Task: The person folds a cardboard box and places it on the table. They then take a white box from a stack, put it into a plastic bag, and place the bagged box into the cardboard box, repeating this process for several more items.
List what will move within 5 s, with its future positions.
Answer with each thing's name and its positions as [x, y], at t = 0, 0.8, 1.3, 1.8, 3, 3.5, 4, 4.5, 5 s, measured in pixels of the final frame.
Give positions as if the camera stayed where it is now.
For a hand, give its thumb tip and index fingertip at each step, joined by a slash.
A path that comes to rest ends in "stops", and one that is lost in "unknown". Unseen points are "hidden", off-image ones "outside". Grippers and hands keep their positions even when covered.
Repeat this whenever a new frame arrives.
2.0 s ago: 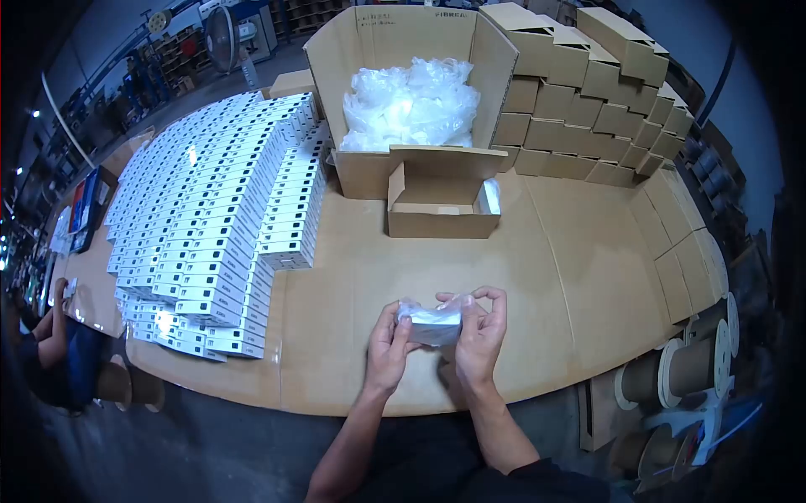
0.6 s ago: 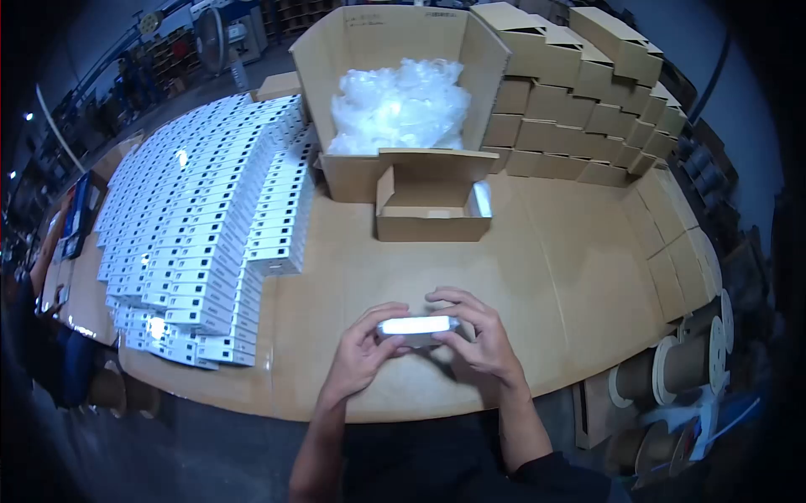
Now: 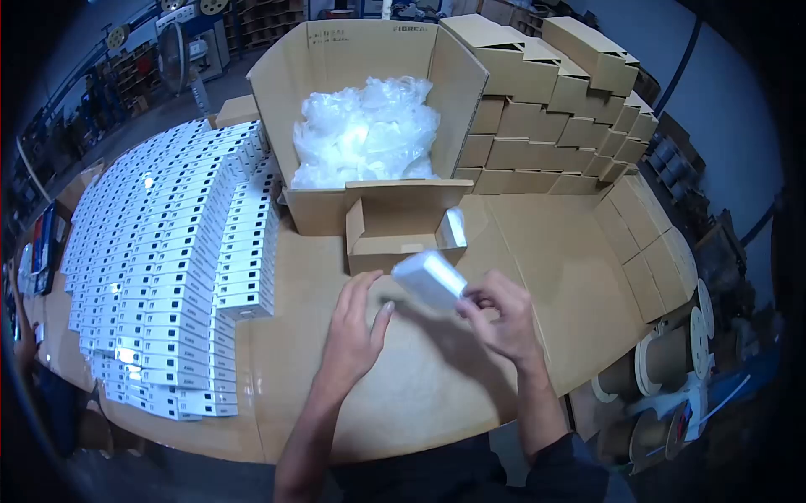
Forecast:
white box in plastic bag: [429, 279] [446, 220] [444, 224] stops
small white box: [242, 311] [242, 311] [242, 311] [242, 311] [364, 252] [444, 135] [422, 196] [410, 349] [425, 351]
clear plastic bag: hidden hidden hidden hidden hidden hidden [360, 187] [378, 389] [396, 398]
left hand: [391, 308]/[378, 274] [398, 294]/[410, 262] [397, 298]/[411, 263] [322, 334]/[308, 303] [331, 287]/[323, 261] [375, 137]/[365, 128] [311, 175]/[315, 169] [331, 373]/[343, 370] [394, 393]/[384, 384]
right hand: [463, 302]/[467, 294] [456, 235]/[462, 230] [453, 240]/[455, 240] [399, 280]/[397, 241] [372, 262]/[354, 259] [435, 152]/[424, 134] [388, 218]/[396, 219] [407, 384]/[404, 386] [414, 383]/[417, 382]

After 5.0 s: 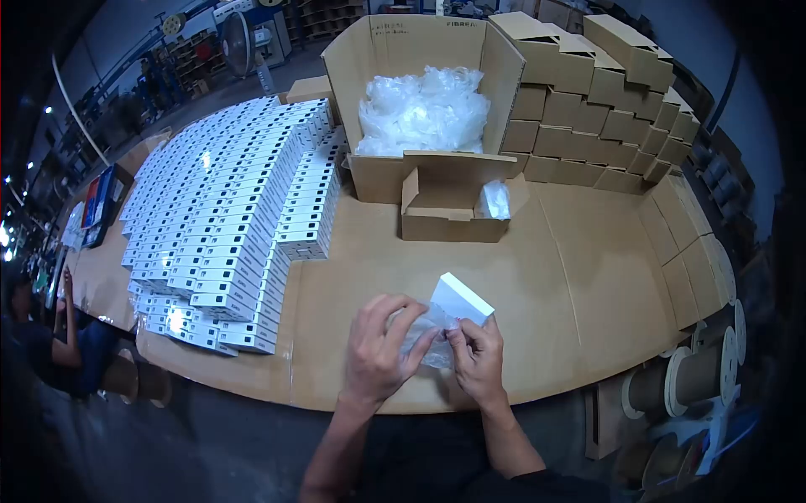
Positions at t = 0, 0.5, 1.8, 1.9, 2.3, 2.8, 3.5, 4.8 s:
small white box: [460, 306] [462, 323] [473, 277] [465, 280] [448, 284] [414, 292] [415, 299] [410, 315]
clear plastic bag: [426, 337] [417, 321] [424, 330] [426, 331] [423, 328] [415, 324] [411, 325] [409, 313]
left hand: [424, 327]/[416, 314] [378, 267]/[370, 265] [426, 344]/[412, 324] [426, 344]/[412, 325] [426, 340]/[410, 322] [426, 336]/[409, 310] [375, 310]/[392, 299] [364, 299]/[380, 288]
right hand: [445, 329]/[448, 331] [451, 342]/[454, 344] [489, 291]/[488, 284] [491, 294]/[480, 291] [480, 291]/[467, 291] [446, 281]/[422, 276] [443, 298]/[438, 297] [423, 319]/[430, 290]

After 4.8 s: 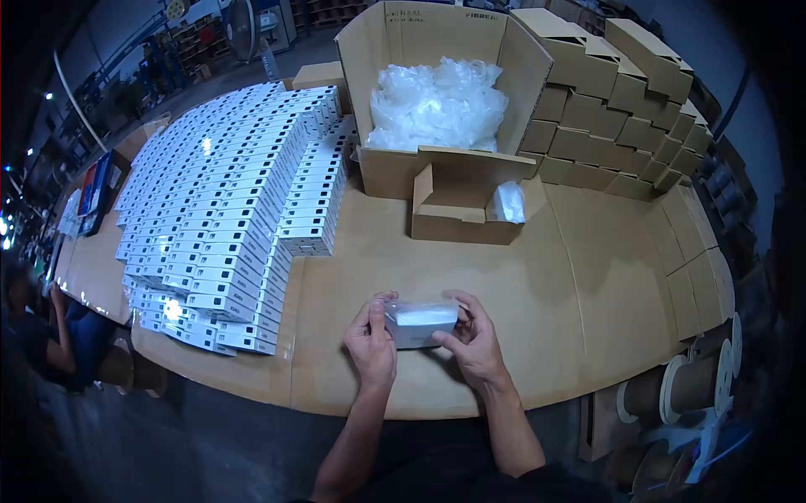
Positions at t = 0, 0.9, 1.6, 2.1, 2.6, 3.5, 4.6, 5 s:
small white box: [422, 323] [422, 324] [435, 317] [509, 199] [500, 192] [496, 202] stops
clear plastic bag: [422, 322] [422, 320] [435, 317] [509, 197] [500, 191] [496, 199] stops
small white box: [305, 244] [305, 244] [305, 244] [305, 244] [305, 244] [305, 244] [419, 200] [460, 68]
left hand: [373, 304]/[389, 292] [396, 306]/[396, 288] [426, 326]/[428, 308] [429, 269]/[423, 215] [426, 265]/[420, 212] [345, 274]/[310, 233] [394, 225]/[395, 189] [402, 82]/[401, 81]
right hand: [436, 328]/[443, 297] [432, 339]/[423, 319] [456, 327]/[453, 304] [524, 222]/[532, 218] [503, 202]/[511, 195] [429, 238]/[434, 196] [422, 206]/[407, 204] [449, 78]/[446, 69]

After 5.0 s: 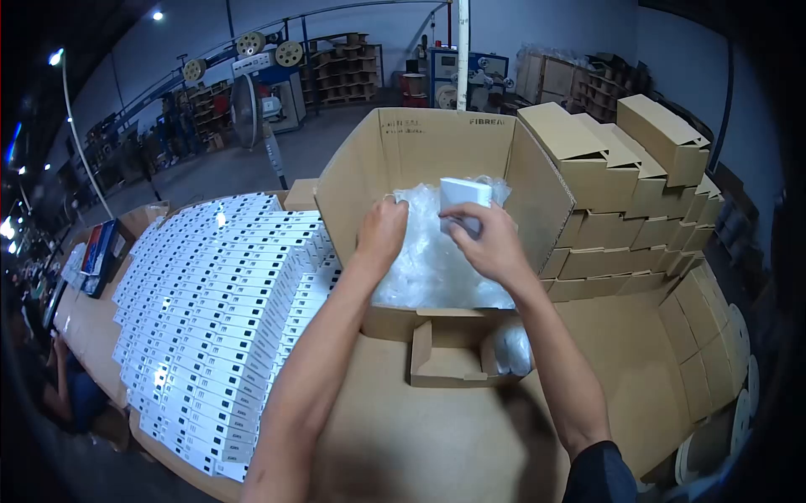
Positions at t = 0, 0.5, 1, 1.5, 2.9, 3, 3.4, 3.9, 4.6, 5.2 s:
small white box: [463, 204] [453, 184] [485, 170] [499, 309] [487, 483] [481, 485] [537, 485] [493, 492] [466, 486] [447, 477]
clear plastic bag: [416, 207] [421, 200] [423, 160] [442, 348] [436, 502] outside outside outside outside outside
left hand: [399, 216]/[398, 214] [403, 169]/[400, 171] [396, 123]/[389, 142] [416, 352]/[393, 331] outside/[416, 496] outside/[419, 492] outside/[417, 499] outside/[416, 497] outside/[409, 483] outside/[412, 479]
right hand: [450, 227]/[447, 212] [439, 205]/[442, 203] [457, 182]/[470, 174] [476, 355]/[486, 345] outside outside outside/[564, 497] outside outside/[471, 497] [472, 485]/[459, 481]

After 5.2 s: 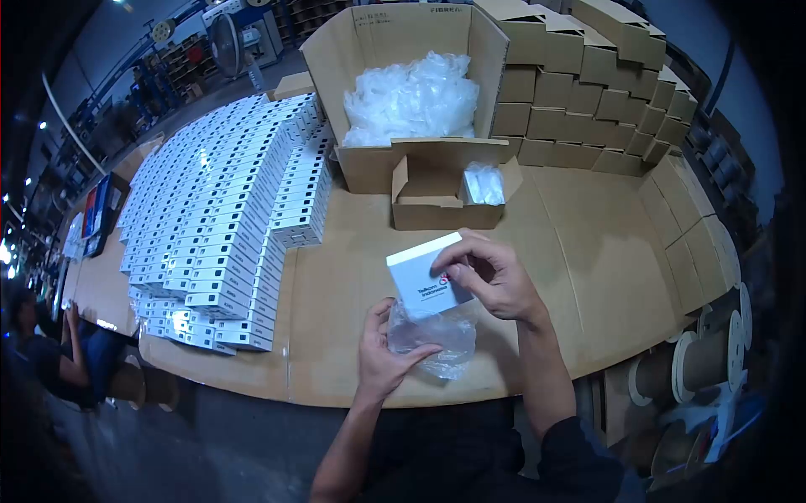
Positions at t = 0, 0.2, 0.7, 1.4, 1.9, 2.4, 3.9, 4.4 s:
small white box: [429, 277] [419, 287] [411, 303] [406, 300] [406, 311] [418, 318] [417, 305] [468, 178]
clear plastic bag: [432, 341] [425, 336] [420, 335] [411, 318] [406, 311] [418, 315] [417, 304] [468, 177]
left hand: [440, 347]/[399, 300] [436, 341]/[393, 295] [380, 314]/[396, 302] [361, 303]/[371, 290] [362, 305]/[366, 297] [399, 316]/[385, 285] [411, 311]/[412, 295] [405, 249]/[396, 203]
right hand: [453, 274]/[438, 264] [439, 279]/[447, 261] [436, 285]/[447, 266] [439, 306]/[441, 299] [440, 312]/[441, 305] [450, 298]/[454, 297] [445, 313]/[437, 295] [480, 197]/[485, 190]

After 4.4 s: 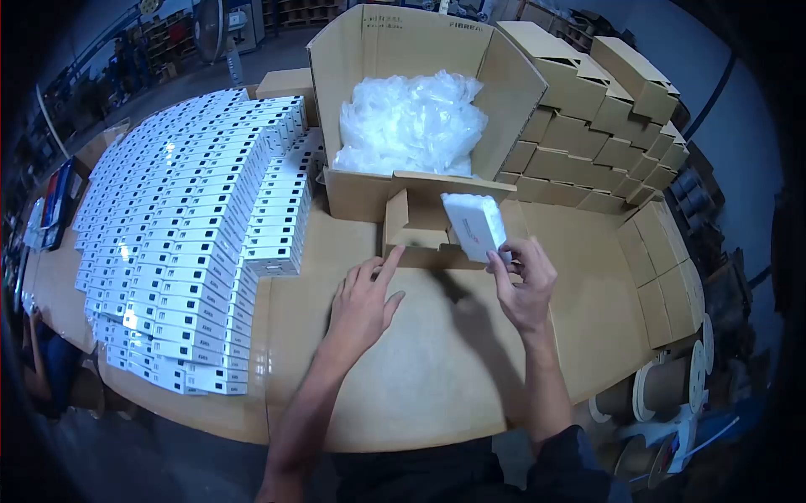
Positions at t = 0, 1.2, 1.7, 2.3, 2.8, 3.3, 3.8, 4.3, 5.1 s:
small white box: [272, 265] [272, 265] [271, 257] [293, 282] [448, 173] [471, 95] [459, 81] [462, 158] [441, 321]
clear plastic bag: hidden hidden hidden hidden hidden [432, 105] [436, 98] [433, 202] [408, 373]
left hand: [399, 297]/[396, 248] [380, 300]/[372, 253] [286, 295]/[264, 258] [296, 310]/[294, 290] [407, 162]/[403, 146] [428, 109]/[422, 103] [430, 91]/[424, 87] [405, 209]/[386, 168] [373, 347]/[362, 337]
right hand: [491, 254]/[499, 249] [459, 252]/[469, 230] [312, 272]/[292, 238] [326, 284]/[315, 257] [460, 183]/[440, 179] [457, 111]/[459, 93] [438, 100]/[450, 86] [474, 171]/[477, 199] [435, 367]/[435, 365]

